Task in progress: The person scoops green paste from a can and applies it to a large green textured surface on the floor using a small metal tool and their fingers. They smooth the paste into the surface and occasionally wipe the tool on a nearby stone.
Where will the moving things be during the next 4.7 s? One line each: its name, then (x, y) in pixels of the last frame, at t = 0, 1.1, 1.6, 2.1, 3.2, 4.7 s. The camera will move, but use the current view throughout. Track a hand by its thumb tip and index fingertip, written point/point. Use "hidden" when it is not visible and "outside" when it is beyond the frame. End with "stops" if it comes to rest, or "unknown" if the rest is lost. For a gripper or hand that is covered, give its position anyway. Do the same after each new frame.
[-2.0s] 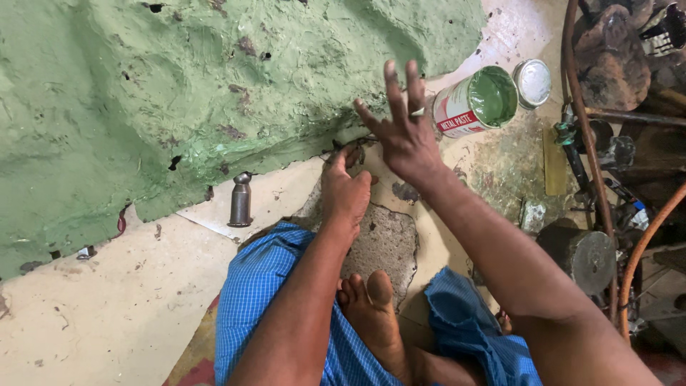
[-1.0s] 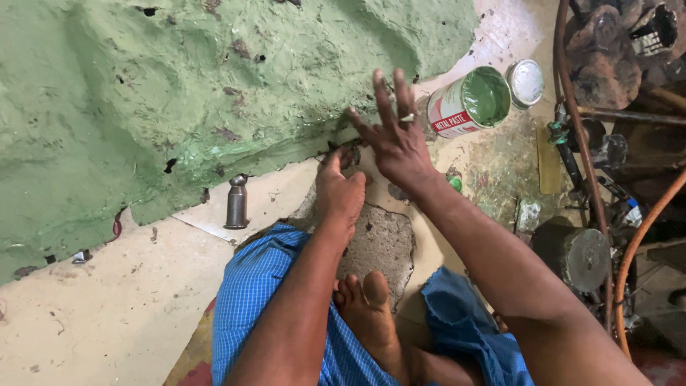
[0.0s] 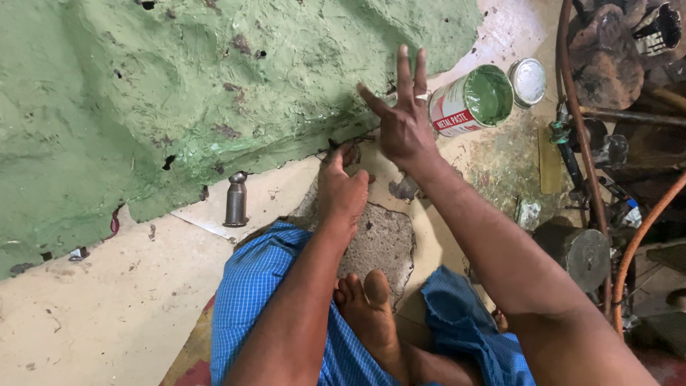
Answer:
left hand: (361, 177)/(348, 146) (361, 175)/(351, 145) (362, 176)/(351, 147) (362, 179)/(358, 153) (371, 179)/(369, 154) (374, 178)/(371, 151)
right hand: (399, 113)/(353, 88) (402, 114)/(357, 92) (388, 109)/(345, 95) (375, 65)/(360, 43) (307, 24)/outside (288, 32)/(275, 31)

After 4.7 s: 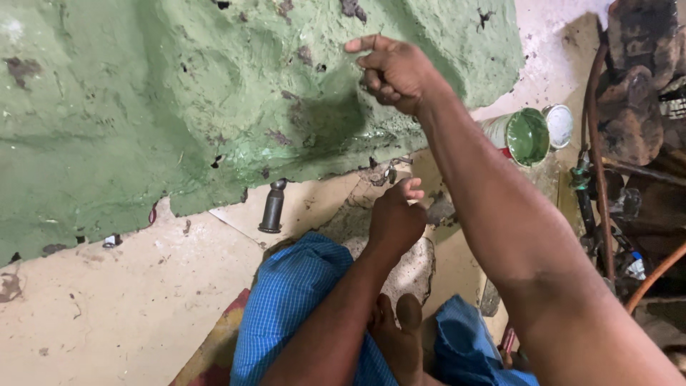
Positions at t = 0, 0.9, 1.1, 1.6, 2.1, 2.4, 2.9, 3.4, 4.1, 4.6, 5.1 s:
right hand: (360, 57)/(345, 53) (387, 67)/(359, 45) (377, 65)/(367, 40) (371, 73)/(369, 29) (398, 75)/(370, 22) (386, 78)/(382, 37) (398, 88)/(390, 47) (403, 105)/(388, 52) (375, 100)/(387, 57) (380, 100)/(375, 57) (513, 224)/(519, 196)

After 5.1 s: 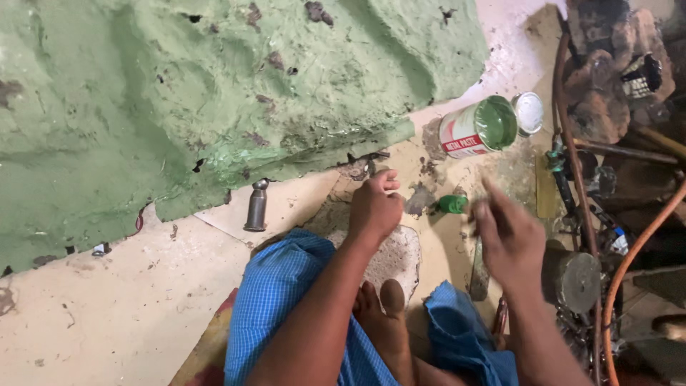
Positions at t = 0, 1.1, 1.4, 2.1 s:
left hand: (394, 194)/(394, 172) (374, 352)/(383, 321) outside outside
right hand: (481, 206)/(485, 180) outside outside (497, 366)/(491, 338)

